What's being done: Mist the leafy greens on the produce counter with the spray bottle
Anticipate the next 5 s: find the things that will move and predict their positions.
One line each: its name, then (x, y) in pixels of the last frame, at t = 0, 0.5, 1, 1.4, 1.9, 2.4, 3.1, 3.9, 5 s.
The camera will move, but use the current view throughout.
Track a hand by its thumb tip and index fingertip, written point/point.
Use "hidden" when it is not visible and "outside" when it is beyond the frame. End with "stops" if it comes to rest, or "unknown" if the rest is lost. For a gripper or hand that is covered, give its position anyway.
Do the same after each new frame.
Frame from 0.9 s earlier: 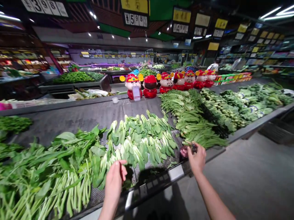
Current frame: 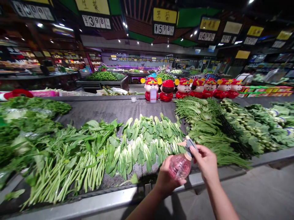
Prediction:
pink spray bottle with grey trigger: (181, 164) (175, 174) (172, 179) (189, 177) (208, 179) (221, 180) (215, 172) (210, 181) (219, 191)
left hand: (188, 183)/(177, 157) (181, 199)/(175, 167) (175, 207)/(170, 173) (200, 199)/(188, 170) (224, 195)/(216, 180) (234, 201)/(218, 174) (226, 191)/(204, 165) (225, 199)/(202, 174) (234, 216)/(212, 189)
right hand: (191, 150)/(191, 149) (177, 159)/(175, 149) (176, 159)/(174, 152) (187, 154)/(183, 151) (201, 153)/(197, 155) (214, 157)/(208, 153) (211, 149)/(204, 144) (200, 158)/(193, 151) (210, 166)/(205, 164)

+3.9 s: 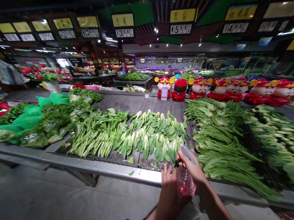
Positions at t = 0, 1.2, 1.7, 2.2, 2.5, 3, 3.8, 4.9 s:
pink spray bottle with grey trigger: (186, 177) (197, 194) (188, 194) (180, 170) (176, 168) (165, 167) (164, 183) (165, 160)
left hand: (193, 198)/(180, 169) outside/(190, 188) outside/(183, 190) (187, 188)/(172, 164) (183, 188)/(170, 163) (171, 182)/(162, 159) (170, 211)/(162, 179) (165, 177)/(161, 145)
right hand: (180, 152)/(178, 146) (191, 165)/(188, 162) (176, 165)/(176, 165) (172, 144)/(171, 140) (171, 145)/(170, 140) (157, 141)/(156, 140) (157, 156)/(160, 153) (164, 135)/(165, 137)

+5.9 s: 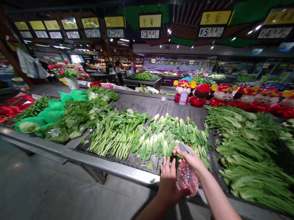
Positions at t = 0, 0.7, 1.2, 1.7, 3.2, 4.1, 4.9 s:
pink spray bottle with grey trigger: (187, 174) (185, 191) (170, 171) (160, 164) (141, 168) (86, 167) (62, 178)
left hand: (195, 193)/(175, 160) (196, 213)/(171, 175) (176, 188)/(155, 158) (162, 181)/(146, 155) (145, 183)/(131, 161) (85, 183)/(80, 155) (56, 196)/(54, 165)
right hand: (176, 150)/(175, 150) (170, 166)/(168, 161) unknown

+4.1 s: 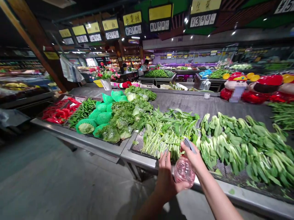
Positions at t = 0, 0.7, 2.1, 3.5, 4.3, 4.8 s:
pink spray bottle with grey trigger: (185, 169) (163, 179) (168, 183) (186, 181) (192, 194) (185, 206)
left hand: (187, 187)/(169, 155) (164, 198)/(149, 165) (169, 202)/(156, 164) (187, 201)/(174, 159) (194, 217)/(180, 170) outside/(174, 180)

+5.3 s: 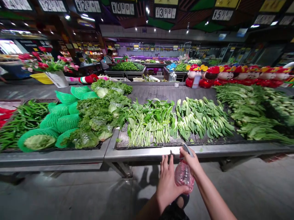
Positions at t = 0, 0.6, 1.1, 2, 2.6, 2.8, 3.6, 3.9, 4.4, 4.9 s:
pink spray bottle with grey trigger: (184, 173) (194, 162) (200, 153) (200, 139) (208, 141) (210, 139) (216, 137) (223, 135) (233, 130) (233, 127)
left hand: (188, 191)/(173, 156) (195, 177)/(182, 148) (202, 168)/(187, 141) (201, 152)/(187, 131) (211, 155)/(196, 134) (210, 153)/(198, 132) (214, 149)/(203, 131) (226, 147)/(212, 129) (236, 142)/(218, 125) (231, 138)/(221, 121)
right hand: (180, 148)/(180, 152) (192, 140)/(190, 140) (197, 131)/(194, 133) (198, 119)/(194, 119) (205, 122)/(201, 124) (207, 119)/(203, 120) (215, 120)/(211, 120) (219, 118)/(216, 119) (231, 113)/(225, 115) (235, 109)/(229, 111)

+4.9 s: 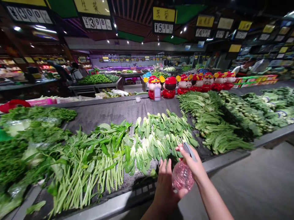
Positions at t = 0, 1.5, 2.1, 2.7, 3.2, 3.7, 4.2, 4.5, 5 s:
pink spray bottle with grey trigger: (183, 174) (216, 163) (240, 166) (238, 160) (247, 169) (249, 177) (249, 177) (248, 175) (243, 186)
left hand: (184, 191)/(171, 163) (222, 179)/(204, 156) (249, 183)/(222, 158) (253, 174)/(221, 152) (262, 186)/(226, 159) (269, 197)/(236, 169) unknown
right hand: (180, 148)/(178, 146) (209, 141)/(204, 141) (228, 142)/(220, 140) (227, 136)/(219, 133) (235, 143)/(227, 142) (235, 151)/(226, 149) (235, 152)/(227, 150) (235, 152)/(226, 149) (225, 161)/(216, 160)

